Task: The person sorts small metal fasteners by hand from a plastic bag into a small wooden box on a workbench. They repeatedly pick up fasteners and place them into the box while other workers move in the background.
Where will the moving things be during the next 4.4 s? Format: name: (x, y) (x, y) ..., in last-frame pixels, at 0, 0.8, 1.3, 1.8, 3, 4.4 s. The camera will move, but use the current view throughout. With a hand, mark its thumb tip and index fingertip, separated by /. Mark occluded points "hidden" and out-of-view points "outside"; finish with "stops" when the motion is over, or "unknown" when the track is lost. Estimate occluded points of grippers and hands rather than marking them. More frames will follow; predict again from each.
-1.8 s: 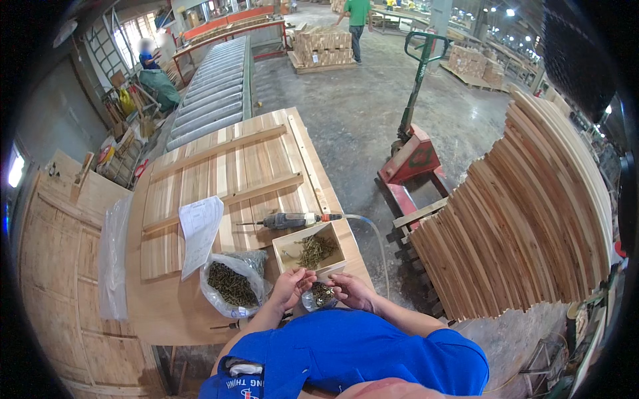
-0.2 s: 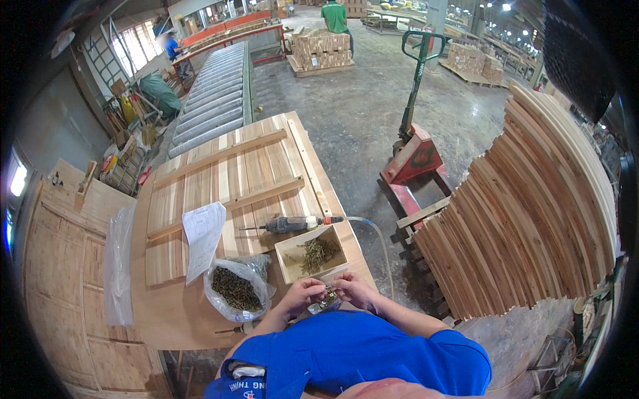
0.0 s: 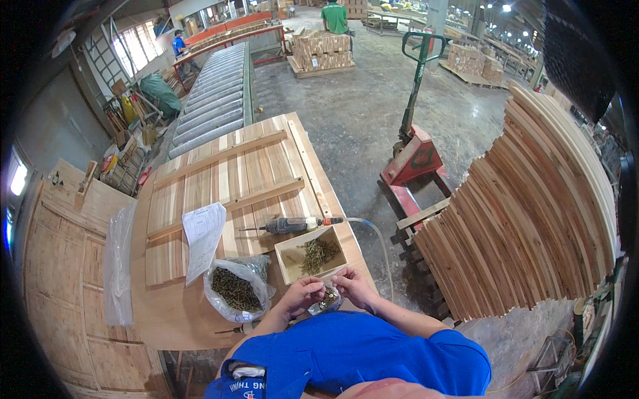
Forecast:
left hand: (320, 285)/(322, 284) (324, 282)/(321, 281) (312, 263)/(307, 262) (298, 261)/(301, 255) (317, 279)/(319, 280) (306, 260)/(300, 261)
right hand: (333, 278)/(336, 279) (332, 279)/(330, 285) (335, 292)/(328, 288) (336, 284)/(335, 283) (330, 285)/(333, 285) (341, 280)/(334, 277)

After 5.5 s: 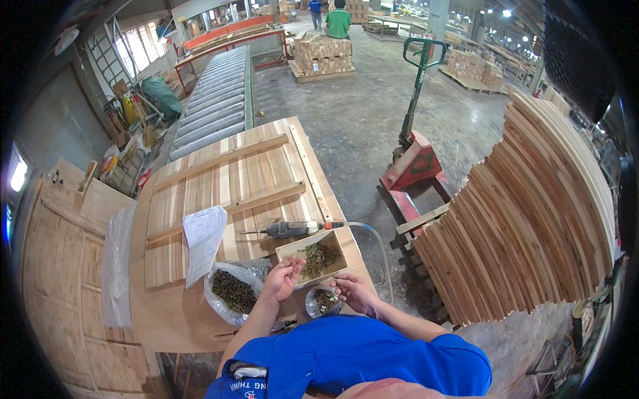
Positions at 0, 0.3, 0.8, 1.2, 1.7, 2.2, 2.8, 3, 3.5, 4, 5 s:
left hand: (292, 268)/(294, 259) (295, 267)/(296, 261) (303, 269)/(308, 267) (318, 277)/(320, 278) (320, 281)/(320, 281) (325, 281)/(323, 279) (332, 283)/(331, 282) (329, 282)/(329, 278) (328, 280)/(324, 278) (312, 263)/(301, 262) (301, 268)/(304, 267)

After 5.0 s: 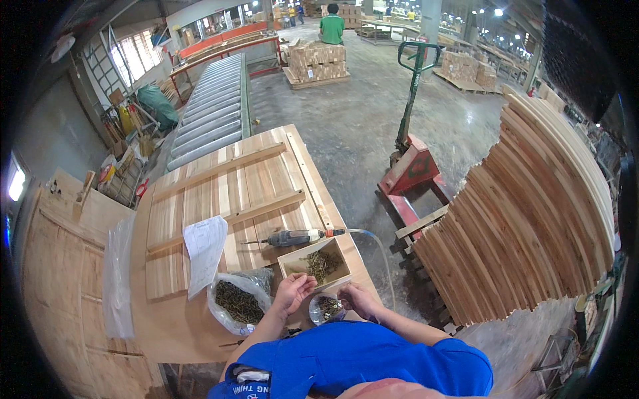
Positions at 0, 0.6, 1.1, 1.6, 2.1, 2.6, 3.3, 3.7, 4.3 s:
left hand: (303, 277)/(306, 276) (320, 291)/(322, 290) (323, 291)/(326, 288) (323, 289)/(325, 287) (325, 290)/(330, 290) (325, 287)/(325, 288) (309, 270)/(302, 272) (301, 274)/(297, 271) (305, 279)/(307, 273)
right hand: (341, 286)/(340, 294) (336, 292)/(327, 292) (333, 292)/(325, 283) (334, 291)/(325, 280) (333, 293)/(323, 286) (335, 290)/(331, 286) (340, 292)/(336, 290) (335, 291)/(330, 293) (338, 287)/(334, 287)

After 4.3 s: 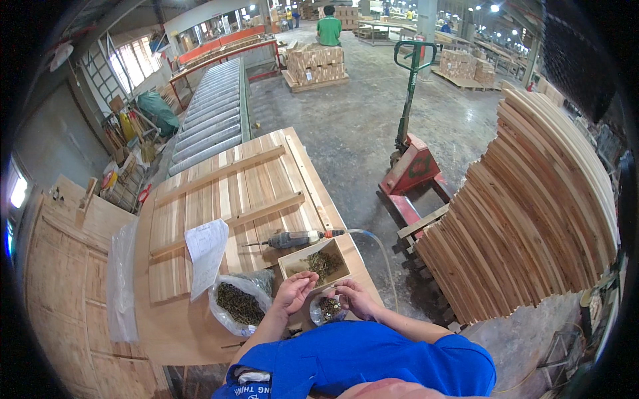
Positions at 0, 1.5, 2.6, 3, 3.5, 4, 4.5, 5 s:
left hand: (306, 279)/(308, 273) (323, 286)/(327, 279) (329, 287)/(324, 293) (311, 277)/(304, 280) (308, 280)/(313, 274) (320, 287)/(323, 286) (323, 290)/(324, 287) (326, 289)/(322, 289)

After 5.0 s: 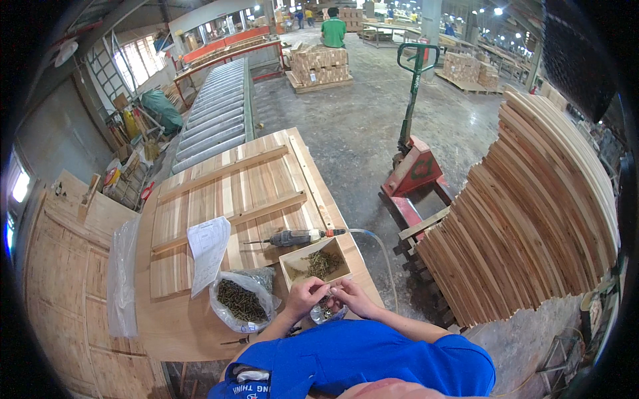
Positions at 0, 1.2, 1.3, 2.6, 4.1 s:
small clear plastic bag of metal fasteners: (329, 309) (330, 304) (329, 308) (241, 312) (208, 320)
left hand: (326, 287)/(322, 287) (336, 306)/(334, 300) (335, 305)/(333, 300) (240, 325)/(237, 299) (212, 324)/(213, 314)
right hand: (333, 290)/(330, 290) (350, 296)/(355, 290) (350, 299)/(354, 292) (295, 301)/(291, 299) (254, 319)/(249, 306)

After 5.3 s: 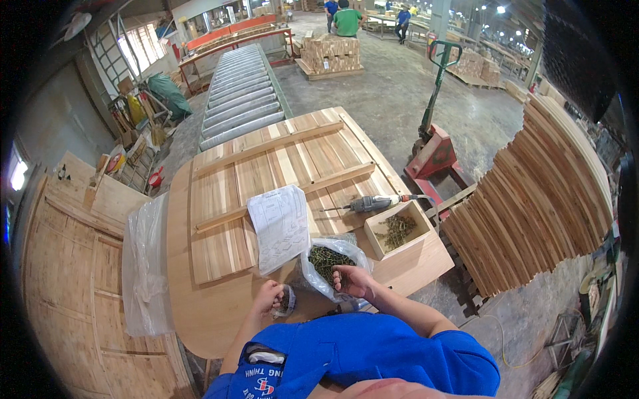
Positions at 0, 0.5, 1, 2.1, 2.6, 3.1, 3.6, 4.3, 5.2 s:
handful of dark brass screws: (337, 278) (339, 281) (337, 275) (420, 238) (416, 239) (419, 242) (421, 245) (425, 250) (408, 252)
left hand: (282, 285)/(284, 288) (274, 284)/(275, 283) (265, 276)/(270, 275) (413, 240)/(414, 238) (410, 239)/(409, 239) (409, 238)/(409, 236) (397, 232)/(392, 233) (388, 236)/(390, 235) (403, 244)/(408, 242)
right hand: (338, 266)/(332, 269) (337, 268)/(333, 271) (331, 264)/(332, 267) (422, 239)/(419, 237) (416, 237)/(415, 234) (419, 235)/(415, 239) (420, 233)/(413, 233) (421, 241)/(416, 243) (411, 246)/(407, 244)

